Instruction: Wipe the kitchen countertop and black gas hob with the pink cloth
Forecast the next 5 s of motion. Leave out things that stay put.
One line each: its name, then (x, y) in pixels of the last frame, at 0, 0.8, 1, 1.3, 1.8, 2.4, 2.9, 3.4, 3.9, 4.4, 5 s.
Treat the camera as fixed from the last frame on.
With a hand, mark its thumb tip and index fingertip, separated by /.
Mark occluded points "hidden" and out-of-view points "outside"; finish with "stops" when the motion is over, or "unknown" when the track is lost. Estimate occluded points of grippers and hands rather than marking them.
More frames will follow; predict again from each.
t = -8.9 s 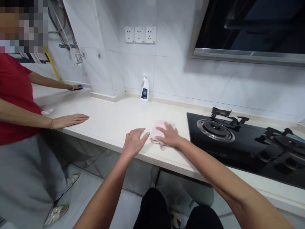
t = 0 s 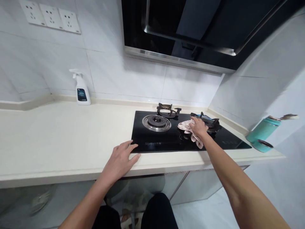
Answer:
pink cloth: (192, 131) (195, 153) (199, 150) (228, 147) (228, 142) (190, 152) (222, 155) (217, 155) (155, 161) (175, 126) (193, 148)
right hand: (190, 123)/(189, 119) (192, 156)/(189, 146) (200, 155)/(194, 150) (229, 143)/(225, 139) (225, 142)/(222, 136) (186, 160)/(186, 153) (218, 161)/(225, 153) (214, 160)/(222, 155) (153, 166)/(155, 157) (169, 124)/(172, 121) (193, 154)/(191, 147)

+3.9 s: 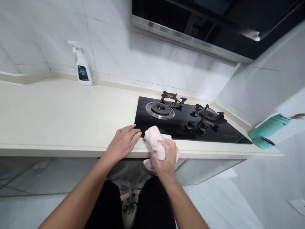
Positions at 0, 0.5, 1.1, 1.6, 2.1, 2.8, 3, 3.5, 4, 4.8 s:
pink cloth: (157, 145) (178, 115) (194, 137) (177, 133) (172, 122) (129, 139) (149, 144) (190, 143) (122, 145) (166, 151)
left hand: (140, 134)/(141, 132) (139, 135)/(140, 132) (140, 137)/(140, 132) (139, 132)/(140, 127) (137, 130)/(139, 126) (115, 128)/(121, 127) (111, 129)/(116, 130) (122, 134)/(125, 132) (110, 138)/(112, 129) (175, 163)/(176, 151)
right hand: (155, 150)/(157, 141) (172, 113)/(176, 110) (194, 143)/(192, 137) (168, 137)/(169, 130) (170, 124)/(171, 118) (121, 152)/(117, 143) (152, 148)/(149, 141) (189, 143)/(192, 142) (102, 158)/(108, 139) (179, 131)/(173, 132)

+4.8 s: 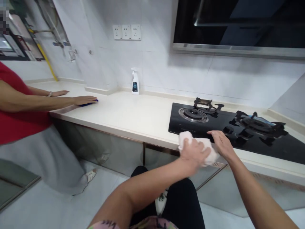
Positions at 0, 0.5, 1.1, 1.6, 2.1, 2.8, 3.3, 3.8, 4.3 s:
pink cloth: (197, 148) (177, 146) (129, 135) (177, 146) (121, 135) (138, 138) (147, 140) (107, 132) (103, 128)
left hand: (207, 161)/(209, 150) (178, 155)/(181, 143) (132, 142)/(131, 129) (181, 156)/(180, 142) (121, 141)/(121, 127) (142, 145)/(140, 132) (149, 150)/(149, 135) (107, 137)/(108, 124) (100, 131)/(103, 125)
right hand: (213, 132)/(206, 134) (211, 135)/(206, 137) (204, 138)/(203, 137) (187, 137)/(191, 131) (186, 138)/(190, 132) (185, 136)/(190, 131) (188, 139)/(191, 133) stops

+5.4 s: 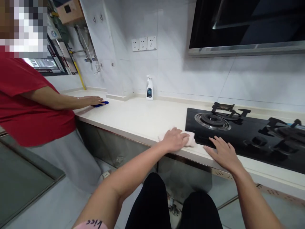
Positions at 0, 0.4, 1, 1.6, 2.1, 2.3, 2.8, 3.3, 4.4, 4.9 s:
pink cloth: (183, 139) (174, 131) (179, 113) (186, 125) (189, 116) (189, 111) (194, 124) (184, 125) (147, 110) (175, 121)
left hand: (187, 138)/(188, 137) (178, 130)/(178, 128) (185, 110)/(183, 110) (188, 129)/(189, 125) (194, 117)/(193, 115) (194, 111)/(192, 110) (199, 128)/(199, 126) (188, 127)/(189, 125) (154, 108)/(150, 108) (184, 122)/(184, 120)
right hand: (206, 145)/(209, 139) (204, 149)/(208, 141) (202, 153)/(204, 142) (202, 152)/(205, 141) (203, 153)/(205, 142) (204, 154)/(205, 142) (205, 149)/(206, 141) (206, 151)/(206, 144) stops

